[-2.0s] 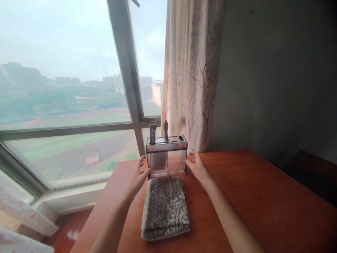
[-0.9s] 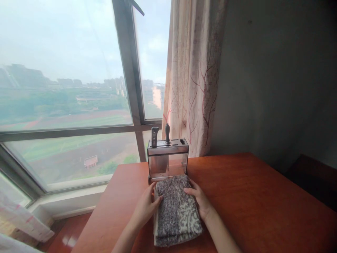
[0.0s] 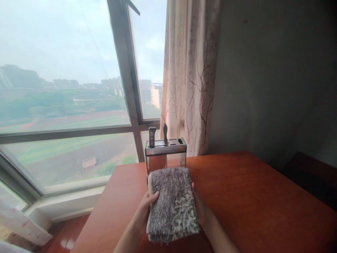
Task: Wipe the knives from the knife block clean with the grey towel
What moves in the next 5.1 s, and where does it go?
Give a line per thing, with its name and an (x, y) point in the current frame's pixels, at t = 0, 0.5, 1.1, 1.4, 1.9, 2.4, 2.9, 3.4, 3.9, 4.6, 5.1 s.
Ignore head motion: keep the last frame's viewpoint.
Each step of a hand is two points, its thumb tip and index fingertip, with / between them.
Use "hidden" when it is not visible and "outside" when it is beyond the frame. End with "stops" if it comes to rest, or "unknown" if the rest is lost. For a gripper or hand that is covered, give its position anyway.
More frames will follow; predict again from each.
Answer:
grey patterned towel: (172, 204) (171, 201) (171, 202) (171, 202) (171, 202) (171, 202) (171, 203) (171, 202) (171, 202) (172, 200) (179, 197)
steel cleaver with black handle: (157, 157) (157, 157) (157, 157) (157, 157) (157, 156) (157, 157) (157, 146) (159, 130) (162, 121) (158, 145) (162, 171)
left hand: (160, 193)/(163, 187) (163, 192)/(162, 186) (146, 166)/(143, 159) (150, 137)/(144, 130) (158, 133)/(156, 132) (158, 131)/(156, 130) (158, 123)/(155, 122) (159, 104)/(157, 103) (154, 83)/(152, 86) (137, 117)/(137, 117) (133, 164)/(133, 165)
right hand: (191, 182)/(179, 183) (180, 191)/(173, 189) (177, 190)/(174, 191) (177, 190)/(174, 191) (177, 191)/(173, 190) (177, 190)/(173, 190) (177, 191)/(174, 191) (176, 191)/(173, 192) (176, 191)/(173, 192) (181, 187)/(174, 189) (189, 184)/(178, 181)

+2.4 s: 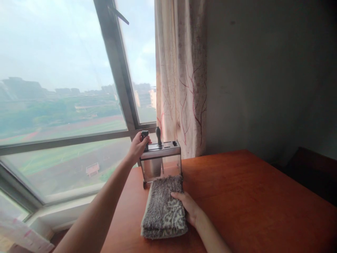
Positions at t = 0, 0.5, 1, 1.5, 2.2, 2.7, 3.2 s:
grey patterned towel: (164, 207) (165, 208) (165, 207) (165, 207) (166, 205) (171, 202) (181, 200)
steel cleaver with black handle: (151, 161) (150, 151) (150, 135) (150, 126) (149, 149) (158, 175) (166, 182)
left hand: (150, 136)/(149, 135) (149, 128)/(148, 127) (148, 109)/(147, 108) (140, 90)/(139, 92) (127, 124)/(126, 124) (128, 170)/(127, 171) (139, 187)/(145, 184)
right hand: (172, 194)/(169, 194) (172, 195)/(169, 195) (172, 194)/(169, 196) (171, 194)/(169, 196) (176, 190)/(170, 192) (183, 187)/(173, 184) (191, 181)/(179, 180)

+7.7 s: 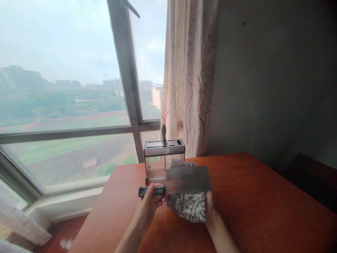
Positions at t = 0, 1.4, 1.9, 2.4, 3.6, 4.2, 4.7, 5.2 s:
grey patterned towel: (187, 197) hidden hidden (193, 191) (190, 197) (193, 188) (201, 184) (209, 173)
steel cleaver with black handle: (180, 181) (183, 190) (187, 191) (180, 183) (178, 183) (171, 181) stops
left hand: (155, 185)/(161, 187) (156, 185)/(160, 189) (161, 188)/(163, 193) (154, 183)/(157, 187) (151, 183)/(155, 187) (147, 185)/(152, 189) (149, 187)/(156, 187) (149, 186)/(156, 184)

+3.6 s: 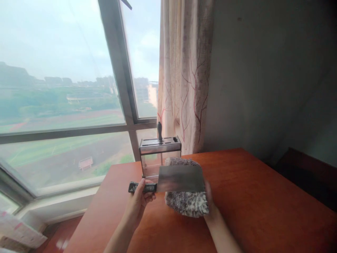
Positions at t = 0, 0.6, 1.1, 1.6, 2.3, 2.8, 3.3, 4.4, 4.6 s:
grey patterned towel: (186, 193) (190, 184) (196, 180) (205, 169) (199, 175) (180, 180) (180, 182) (192, 178) (193, 178)
steel cleaver with black handle: (174, 180) (168, 178) (169, 178) (168, 176) (169, 174) (166, 173) (171, 182) (175, 183) (175, 184)
left hand: (147, 181)/(151, 185) (144, 183)/(148, 187) (145, 185)/(152, 185) (145, 184)/(153, 182) (146, 184)/(153, 181) (153, 186)/(158, 182) (155, 189)/(162, 185) (161, 196)/(166, 188) (162, 195)/(165, 187)
right hand: (202, 175)/(190, 171) (195, 174)/(187, 171) (196, 172)/(193, 166) (197, 182)/(200, 172) (198, 179)/(198, 175) (178, 198)/(178, 180) (174, 202)/(176, 180) (185, 188)/(190, 171) (186, 188)/(192, 172)

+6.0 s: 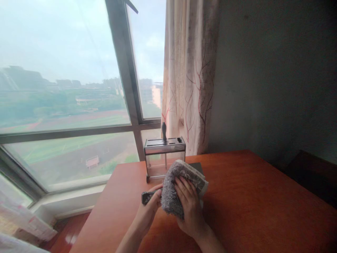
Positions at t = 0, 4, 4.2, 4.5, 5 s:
grey patterned towel: (180, 185) hidden (205, 190) (201, 192) (209, 190)
steel cleaver with black handle: (175, 183) (180, 182) (179, 179) (178, 173) (179, 181)
left hand: (161, 191)/(165, 186) (151, 187)/(159, 188) (152, 187)/(159, 186) (155, 186)/(160, 182) (152, 186)/(159, 187)

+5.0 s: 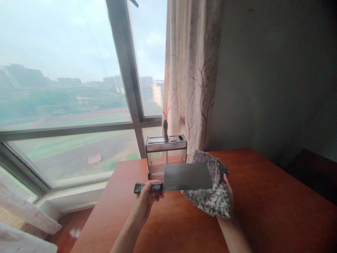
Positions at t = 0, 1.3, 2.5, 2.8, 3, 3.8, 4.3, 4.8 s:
grey patterned towel: (210, 187) (206, 183) (188, 175) (188, 178) (187, 177) (183, 201) (175, 203) (180, 198)
steel cleaver with black handle: (180, 178) (185, 172) (175, 191) (179, 193) (173, 187) (178, 208) (173, 214) (166, 203)
left hand: (153, 182)/(160, 183) (166, 187)/(169, 182) (160, 191)/(165, 190) (160, 189)/(166, 189) (157, 186)/(163, 185) (162, 197)/(164, 198) (142, 175)/(149, 185) (139, 165)/(144, 176)
right hand: (224, 174)/(211, 166) (216, 179)/(210, 173) (192, 190)/(181, 171) (199, 184)/(185, 167) (201, 185)/(184, 166) (173, 199)/(175, 181) (164, 198)/(171, 183) (171, 189)/(175, 173)

